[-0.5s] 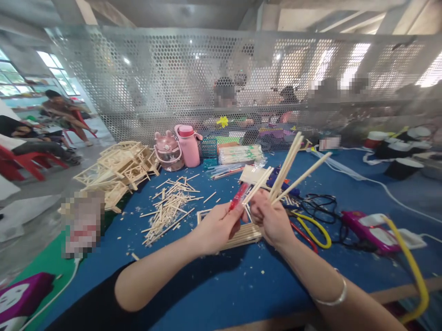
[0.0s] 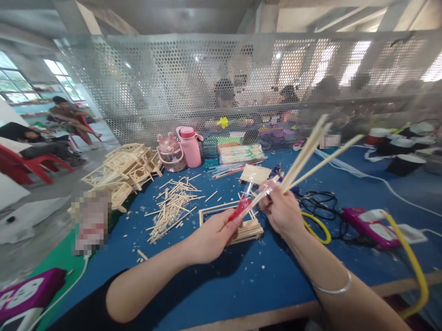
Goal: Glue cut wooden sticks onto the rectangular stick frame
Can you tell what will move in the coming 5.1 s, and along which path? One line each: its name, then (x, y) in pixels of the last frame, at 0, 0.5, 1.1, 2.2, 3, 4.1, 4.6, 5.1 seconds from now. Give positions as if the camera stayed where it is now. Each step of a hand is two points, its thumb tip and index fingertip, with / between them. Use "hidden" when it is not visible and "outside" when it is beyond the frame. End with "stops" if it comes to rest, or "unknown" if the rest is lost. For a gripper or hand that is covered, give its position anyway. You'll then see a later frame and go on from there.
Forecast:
bunch of long wooden chopsticks: (305, 158) (302, 178) (295, 174) (267, 183) (302, 184) (244, 208) (245, 206) (260, 194)
bunch of red and clear plastic chopstick wrappers: (241, 208) (227, 166) (197, 151) (223, 206) (222, 154) (212, 203) (211, 192) (216, 247)
left hand: (243, 217)/(237, 232) (230, 170)/(224, 172) (203, 162)/(205, 164) (236, 213)/(232, 229) (224, 160)/(226, 164) (222, 201)/(218, 214) (225, 188)/(227, 202) (236, 243)/(231, 267)
right hand: (275, 177)/(270, 189) (285, 169)/(284, 181) (276, 170)/(276, 184) (246, 197)/(245, 210) (291, 169)/(297, 183) (226, 217)/(232, 230) (227, 218)/(238, 231) (236, 206)/(237, 213)

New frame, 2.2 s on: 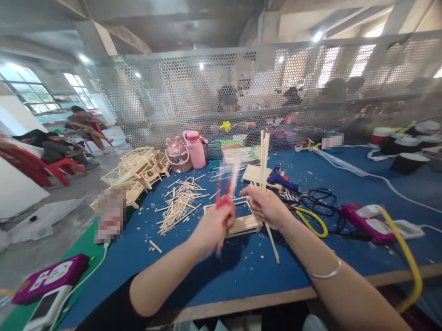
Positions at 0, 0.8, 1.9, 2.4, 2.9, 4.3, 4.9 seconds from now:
bunch of long wooden chopsticks: (264, 179) (295, 177) (243, 201) (245, 199) (255, 190) (218, 197) (218, 197)
bunch of red and clear plastic chopstick wrappers: (224, 199) (224, 154) (215, 195) (214, 187) (217, 232) (226, 246) (245, 240)
left hand: (235, 204)/(232, 218) (226, 160)/(229, 164) (223, 193)/(220, 206) (226, 183)/(228, 196) (234, 228)/(230, 250) (243, 262)/(238, 262) (237, 240)/(247, 256)
right hand: (244, 190)/(243, 203) (286, 167)/(292, 179) (226, 207)/(232, 219) (227, 207)/(237, 220) (234, 197)/(235, 204) (243, 199)/(236, 209) (247, 213)/(241, 223)

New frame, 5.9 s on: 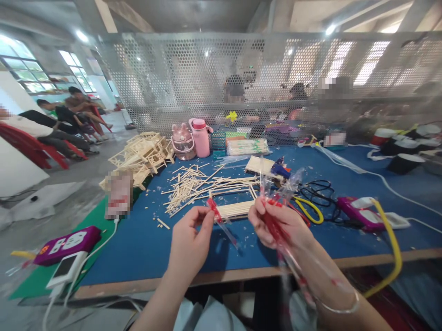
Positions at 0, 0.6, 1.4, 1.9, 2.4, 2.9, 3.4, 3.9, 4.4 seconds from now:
bunch of red and clear plastic chopstick wrappers: (275, 228) (247, 228) (237, 228) (236, 214) (240, 189) (213, 176) (230, 186) stops
left hand: (215, 215)/(216, 216) (240, 225)/(239, 227) (244, 229)/(238, 236) (243, 223)/(249, 233) (244, 198)/(245, 202) (212, 178)/(219, 189) (229, 193)/(232, 195) (232, 197)/(235, 199) (234, 202)/(239, 200)
right hand: (262, 201)/(261, 212) (240, 200)/(240, 206) (231, 207)/(230, 212) (235, 201)/(231, 202) (244, 171)/(239, 178) (230, 192)/(228, 184) (228, 206)/(227, 211) (232, 196)/(228, 193) (233, 202)/(220, 200)

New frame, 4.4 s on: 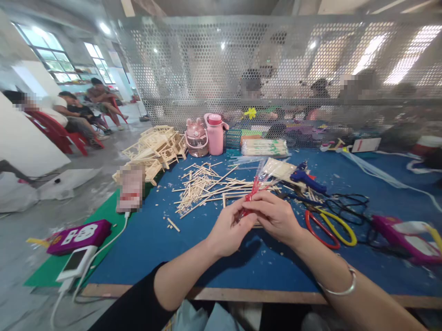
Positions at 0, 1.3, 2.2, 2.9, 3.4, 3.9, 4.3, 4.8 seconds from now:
bunch of red and clear plastic chopstick wrappers: (251, 196) (247, 209) (253, 217) (248, 211) (248, 207) (248, 202) (245, 192) (244, 202)
left hand: (258, 213)/(262, 210) (251, 208)/(248, 184) (258, 211)/(260, 208) (260, 214)/(262, 203) (248, 212)/(252, 202) (257, 213)/(256, 198) (249, 204)/(250, 197) (248, 204)/(250, 208)
right hand: (254, 211)/(240, 208) (253, 209)/(253, 193) (257, 196)/(256, 200) (255, 197)/(256, 200) (247, 209)/(242, 207) (256, 194)/(251, 194) (259, 195)/(255, 195) (260, 200)/(254, 200)

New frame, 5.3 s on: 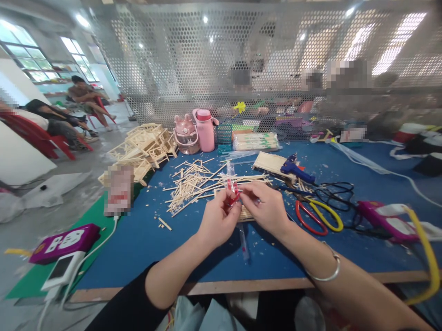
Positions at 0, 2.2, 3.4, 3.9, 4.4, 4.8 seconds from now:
left hand: (241, 203)/(238, 204) (184, 284)/(187, 271) (220, 194)/(226, 192) (216, 204)/(219, 203) (218, 204)/(220, 204) (219, 206)/(218, 204)
right hand: (244, 195)/(236, 191) (272, 168)/(265, 165) (270, 196)/(268, 201) (268, 199)/(261, 200) stops

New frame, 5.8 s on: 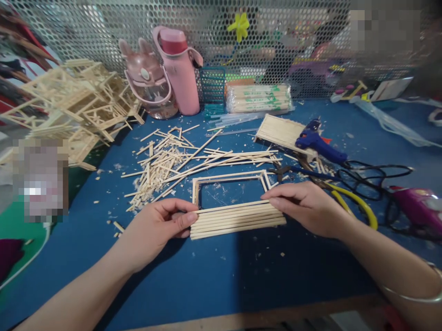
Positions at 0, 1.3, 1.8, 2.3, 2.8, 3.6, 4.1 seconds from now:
left hand: (200, 216)/(198, 213) (197, 217)/(201, 211) (197, 214)/(191, 214) (199, 216)/(192, 214) (195, 217)/(194, 218) (201, 234)/(195, 211) (212, 230)/(196, 199)
right hand: (273, 198)/(262, 201) (281, 202)/(266, 203) (283, 203)/(264, 204) (280, 202)/(270, 202) (282, 200)/(282, 203) (283, 201)/(278, 206) (284, 201)/(277, 209)

